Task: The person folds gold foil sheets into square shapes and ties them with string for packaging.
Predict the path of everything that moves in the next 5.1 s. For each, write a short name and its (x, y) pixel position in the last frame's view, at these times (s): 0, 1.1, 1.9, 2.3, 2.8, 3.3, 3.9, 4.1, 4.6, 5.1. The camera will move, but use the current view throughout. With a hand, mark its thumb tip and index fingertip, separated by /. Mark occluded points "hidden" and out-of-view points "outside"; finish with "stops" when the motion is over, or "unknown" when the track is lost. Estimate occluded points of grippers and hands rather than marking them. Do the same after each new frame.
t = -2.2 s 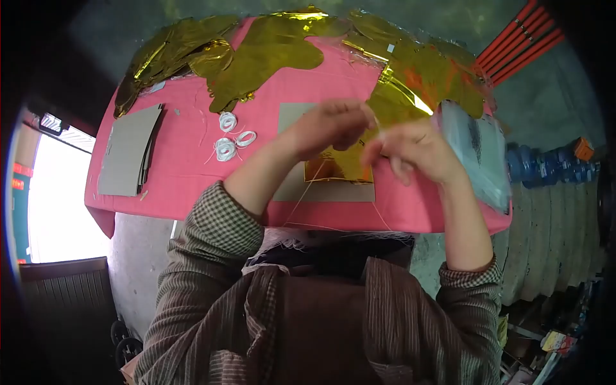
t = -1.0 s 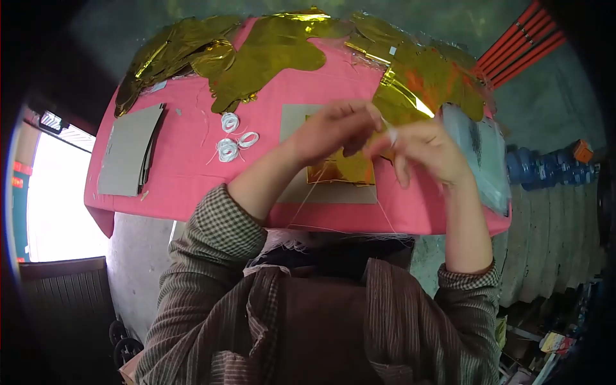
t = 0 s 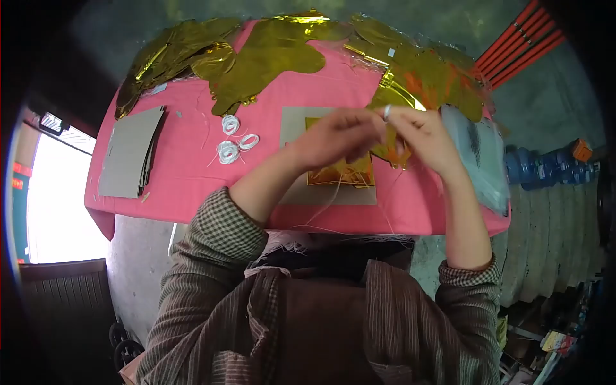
white string: (387, 115) (380, 142) (383, 136) (384, 127) (381, 117) (251, 156) stops
white string: hidden (323, 230) (323, 230) (323, 230) (323, 230) (323, 230) (323, 230) (328, 230) (346, 201) (387, 153)
left hand: (376, 125)/(379, 142) (376, 120)/(377, 134) (379, 135)/(385, 134) (381, 137)/(381, 132) (375, 125)/(377, 121) (353, 121)/(359, 111) (357, 111)/(365, 110) (357, 112)/(365, 110) (386, 132)/(395, 158) (381, 144)/(380, 157)
right hand: (393, 121)/(378, 125) (384, 146)/(373, 154) (388, 139)/(387, 152) (397, 122)/(388, 132) (391, 115)/(385, 115) (279, 112)/(269, 104) (358, 241)/(363, 226) (354, 235)/(356, 228) (382, 178)/(386, 174) (409, 137)/(407, 136)

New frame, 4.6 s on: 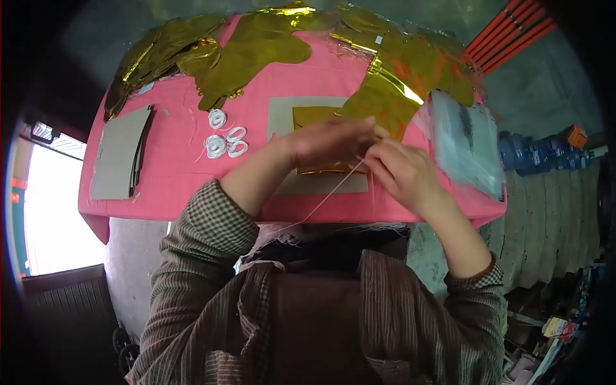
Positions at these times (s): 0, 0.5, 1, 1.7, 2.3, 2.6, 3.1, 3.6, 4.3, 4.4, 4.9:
white string: (335, 189) (375, 138) (377, 133) (386, 122) (396, 118) (397, 119) (376, 160) (383, 125) (375, 158) (390, 125) (387, 129)
left hand: (373, 116)/(385, 143) (369, 129)/(368, 143) (376, 135)/(373, 154) (377, 136)/(373, 154) (373, 130)/(370, 146) (372, 122)/(370, 140) (369, 125)/(367, 141) (369, 123)/(369, 138) (373, 129)/(371, 143) (374, 144)/(368, 156) (377, 134)/(374, 143)
right hand: (372, 164)/(376, 159) (398, 121)/(395, 120) (403, 105)/(388, 114) (393, 126)/(376, 134) (393, 128)/(374, 137) (392, 138)/(374, 143) (386, 145)/(374, 155) (394, 125)/(378, 127) (386, 143)/(370, 149) (389, 137)/(371, 145) (393, 128)/(375, 137)

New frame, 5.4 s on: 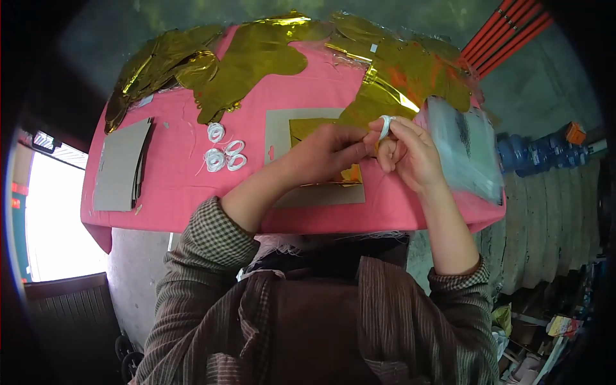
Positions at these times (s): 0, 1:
white string: (385, 126) (369, 135)
left hand: (371, 150)/(370, 154) (362, 143)/(360, 140)
right hand: (396, 123)/(375, 126) (380, 135)/(371, 136)

